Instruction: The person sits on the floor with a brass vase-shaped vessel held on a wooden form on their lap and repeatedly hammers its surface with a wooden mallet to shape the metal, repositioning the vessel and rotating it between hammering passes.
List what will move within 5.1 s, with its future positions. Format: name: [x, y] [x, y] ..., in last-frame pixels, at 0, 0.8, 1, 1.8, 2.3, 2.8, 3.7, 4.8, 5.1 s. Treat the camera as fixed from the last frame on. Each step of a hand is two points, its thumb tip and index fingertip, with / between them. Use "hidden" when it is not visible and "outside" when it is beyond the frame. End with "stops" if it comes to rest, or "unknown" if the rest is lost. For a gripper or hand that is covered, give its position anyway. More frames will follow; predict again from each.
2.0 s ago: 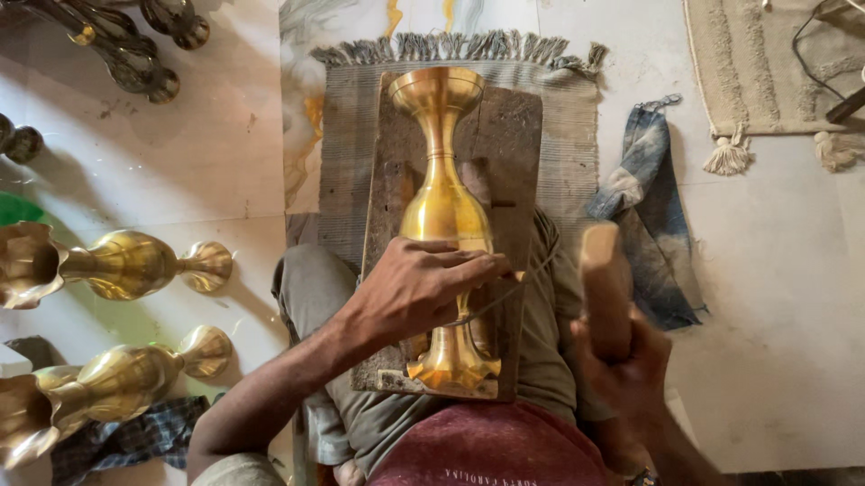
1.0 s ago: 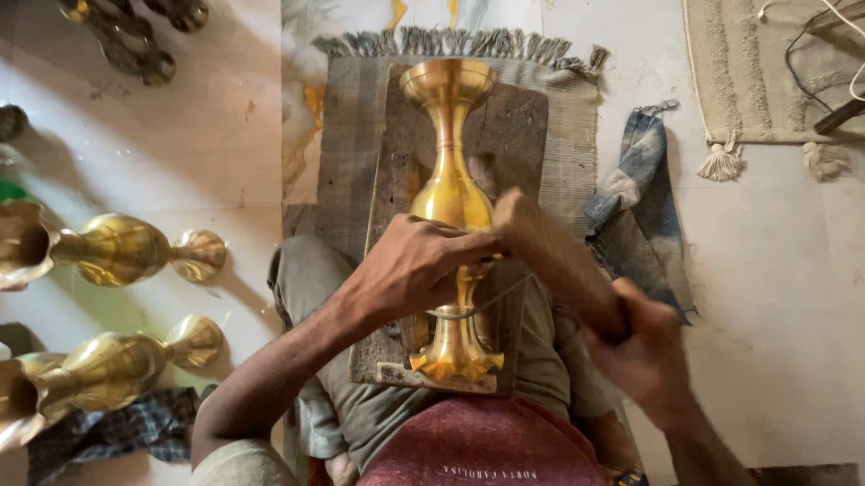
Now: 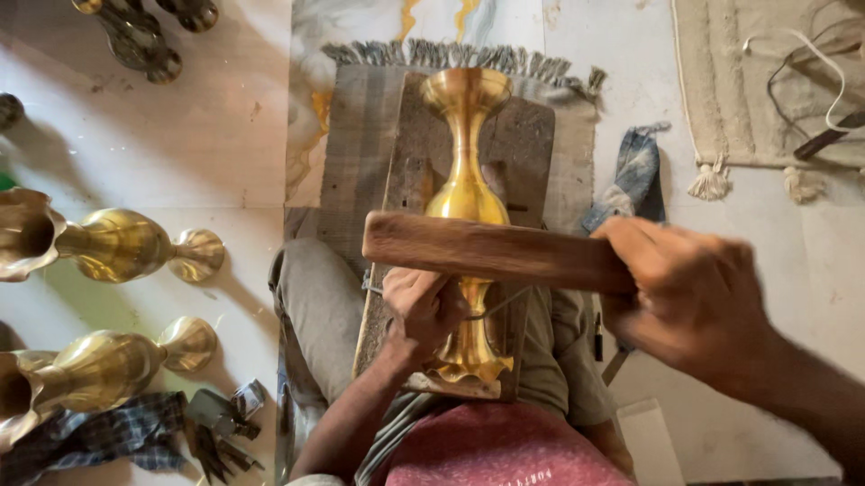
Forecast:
polished brass vase: [466, 209] [472, 213] [473, 216] [473, 180] [477, 266] [479, 218] [480, 210] [491, 213] [492, 188]
wooden mallet stick: [503, 252] [623, 271] [592, 277] [545, 243] [511, 223] [590, 271] [593, 256] [528, 254] [580, 246]
small metal chisel: hidden [513, 262] [514, 265] [485, 259] [466, 255] hidden hidden hidden hidden
left hand: [441, 276]/[457, 263] [481, 263]/[524, 247] [483, 258]/[527, 247] [457, 272]/[489, 249] [451, 274]/[460, 241] [479, 274]/[495, 265] [492, 280]/[529, 246] [469, 269]/[478, 274] [491, 263]/[504, 253]
right hand: [617, 296]/[611, 241] [585, 329]/[599, 317] [598, 321]/[617, 315] [626, 291]/[627, 265] [622, 292]/[630, 247] [628, 300]/[639, 271] [654, 298]/[662, 276] [641, 281]/[649, 247] [665, 309]/[686, 284]

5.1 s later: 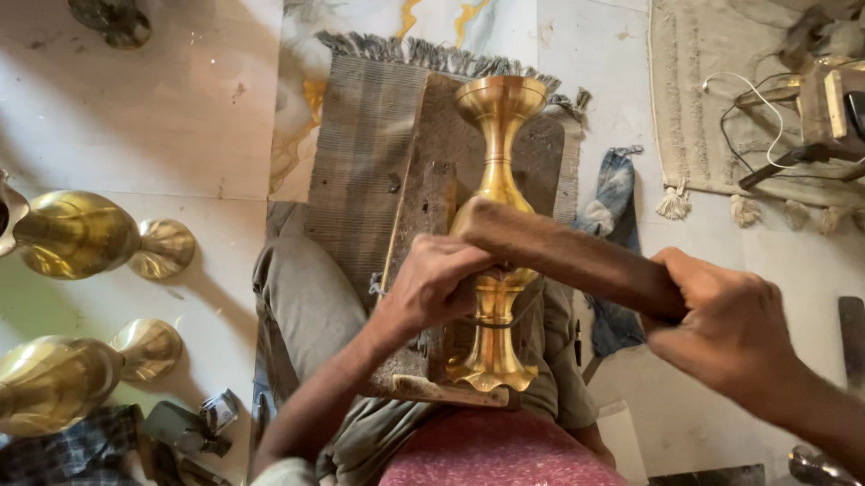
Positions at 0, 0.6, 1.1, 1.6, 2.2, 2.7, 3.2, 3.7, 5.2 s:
polished brass vase: [497, 196] [498, 219] [504, 268] [499, 232] [477, 232] [470, 225] [457, 225] [459, 219] [464, 217]
wooden mallet stick: [570, 257] [579, 275] [512, 218] [474, 308] [562, 298] [556, 299] [540, 294] [535, 299] [504, 264]
small metal chisel: hidden hidden [474, 256] [383, 256] [442, 294] [503, 260] [503, 264] [502, 267] hidden
left hand: [484, 269]/[499, 260] [477, 263]/[496, 263] [454, 263]/[476, 246] [405, 269]/[385, 255] [461, 318]/[448, 290] [483, 276]/[501, 247] [478, 291]/[500, 268] [465, 258]/[508, 252] [435, 284]/[458, 257]
right hand: [647, 319]/[667, 296] [662, 312]/[666, 283] [619, 285]/[628, 254] [568, 368]/[545, 344] [506, 357]/[511, 347] [512, 360]/[523, 348] [573, 334]/[586, 319] [519, 358]/[531, 351] [611, 316]/[618, 277]

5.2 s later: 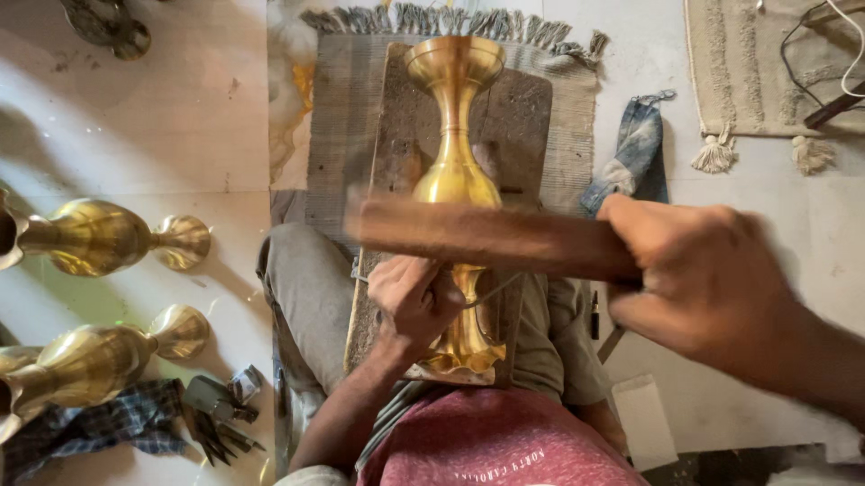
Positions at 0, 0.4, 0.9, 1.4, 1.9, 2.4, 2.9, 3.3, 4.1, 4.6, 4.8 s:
polished brass vase: [457, 192] [452, 186] [461, 207] [474, 231] [474, 213] [474, 213] [461, 205] [462, 184] [456, 244] [456, 325] [455, 334]
wooden mallet stick: [493, 239] [550, 245] [587, 239] [506, 186] [605, 162] [653, 346] [595, 268] [533, 219] [533, 132] [532, 186] [553, 200]
small metal chisel: hidden hidden [467, 239] [475, 235] [353, 242] [323, 302] hidden hidden hidden hidden hidden
left hand: [433, 262]/[452, 234] [453, 268]/[485, 248] [451, 236]/[467, 219] [447, 251]/[465, 231] [375, 242]/[350, 233] [322, 303]/[331, 294] [473, 322]/[435, 289] [488, 311]/[432, 255] [478, 368]/[439, 299] [459, 448]/[447, 386] [395, 370]/[392, 373]
right hand: [611, 290]/[617, 247] [605, 276]/[613, 255] [570, 308]/[582, 289] [618, 251]/[630, 219] [580, 237]/[591, 221] [541, 319]/[550, 312] [511, 284]/[527, 267] [495, 266]/[499, 261] [482, 187]/[496, 174] [490, 265]/[497, 252] [500, 280]/[507, 261]

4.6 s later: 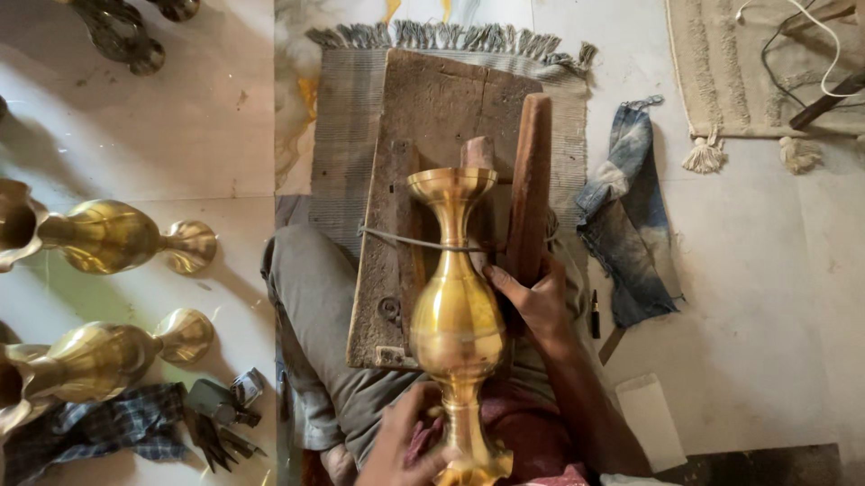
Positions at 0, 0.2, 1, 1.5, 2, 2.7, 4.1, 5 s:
polished brass vase: [457, 324] [457, 334] [449, 336] [442, 338] [440, 341] [441, 340] [450, 336] [456, 334]
wooden mallet stick: [528, 189] [549, 202] [551, 321] [536, 284] [544, 257] [552, 278] [559, 274] [620, 252]
small metal chisel: hidden hidden [486, 172] [509, 215] [502, 209] [492, 199] [482, 195] [514, 208]
left hand: [462, 449]/[449, 389] [397, 375]/[394, 379] [472, 185]/[488, 157] [465, 206]/[506, 199] [463, 213]/[500, 201] [457, 200]/[490, 186] [458, 196]/[483, 182] [461, 217]/[505, 185]
right hand: [490, 267]/[496, 255] [500, 282]/[506, 263] [516, 353]/[533, 359] [519, 325]/[542, 323] [557, 297]/[573, 302] [547, 326]/[560, 326] [568, 321]/[591, 329] [605, 283]/[630, 291]

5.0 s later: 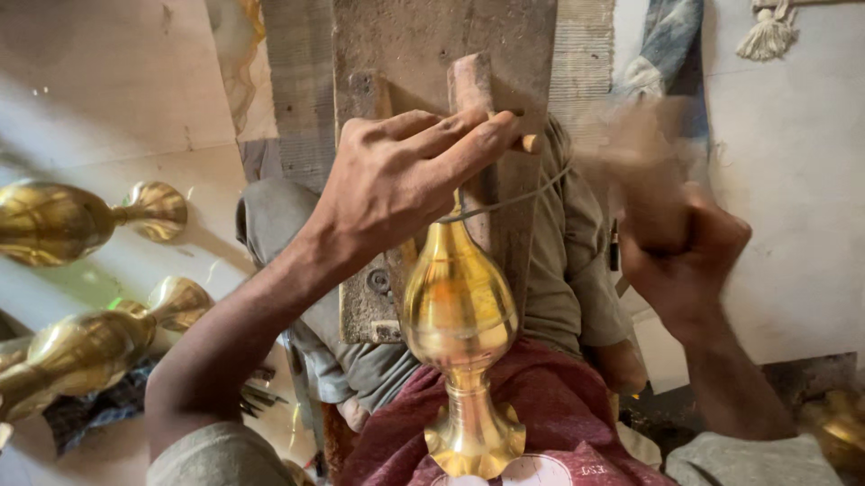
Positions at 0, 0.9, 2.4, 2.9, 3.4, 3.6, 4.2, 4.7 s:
polished brass vase: [458, 300] [468, 295] [479, 291] [491, 290] [495, 290] [495, 291] [505, 289] [504, 286]
wooden mallet stick: [649, 175] [666, 146] [642, 136] [716, 176] [696, 117] [759, 75] [671, 160] [612, 158]
small metal chisel: [520, 140] [516, 111] hidden hidden [473, 105] [487, 129] [410, 151] [356, 167]
left hand: [456, 155]/[508, 113] [474, 129]/[507, 93] [439, 121]/[480, 94] [445, 149]/[461, 118] [444, 111]/[465, 83] [431, 134]/[470, 111] [462, 154]/[448, 124] [383, 174]/[367, 159]
right hand: [628, 212]/[657, 221] [621, 221]/[639, 222] [726, 189]/[756, 161] [782, 196]/[771, 178] [800, 199]/[791, 185] [823, 191]/[814, 177] [833, 170]/[828, 160] [591, 262]/[608, 236]

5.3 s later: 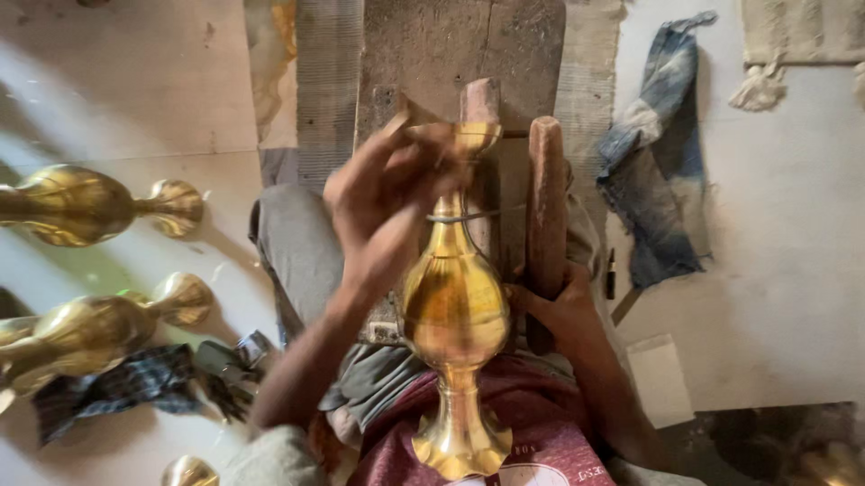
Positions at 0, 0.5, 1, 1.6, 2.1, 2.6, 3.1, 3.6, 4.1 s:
polished brass vase: [456, 304] [435, 307] [437, 307] [447, 306] [462, 301] [475, 300] [486, 296] [483, 290] [482, 280]
wooden mallet stick: [545, 216] [528, 217] [553, 183] [570, 202] [623, 177] [585, 177] [670, 134] [563, 140] [541, 140]
small metal chisel: [399, 128] [499, 143] [484, 148] [466, 154] [516, 147] [520, 136] [524, 126] hidden hidden
left hand: [447, 165]/[427, 118] [443, 153]/[493, 125] [444, 149]/[481, 131] [439, 151]/[468, 132] [473, 155]/[506, 122] [496, 181]/[495, 153] [500, 146]/[518, 110] [465, 168]/[481, 145] [452, 120]/[463, 126]
right hand: [511, 290]/[522, 277] [537, 276]/[553, 263] [592, 236]/[610, 223] [602, 247]/[627, 246] [629, 221]/[653, 211] [653, 216]/[674, 202] [630, 205]/[650, 194] [646, 178]/[657, 156] [625, 201]/[644, 167]

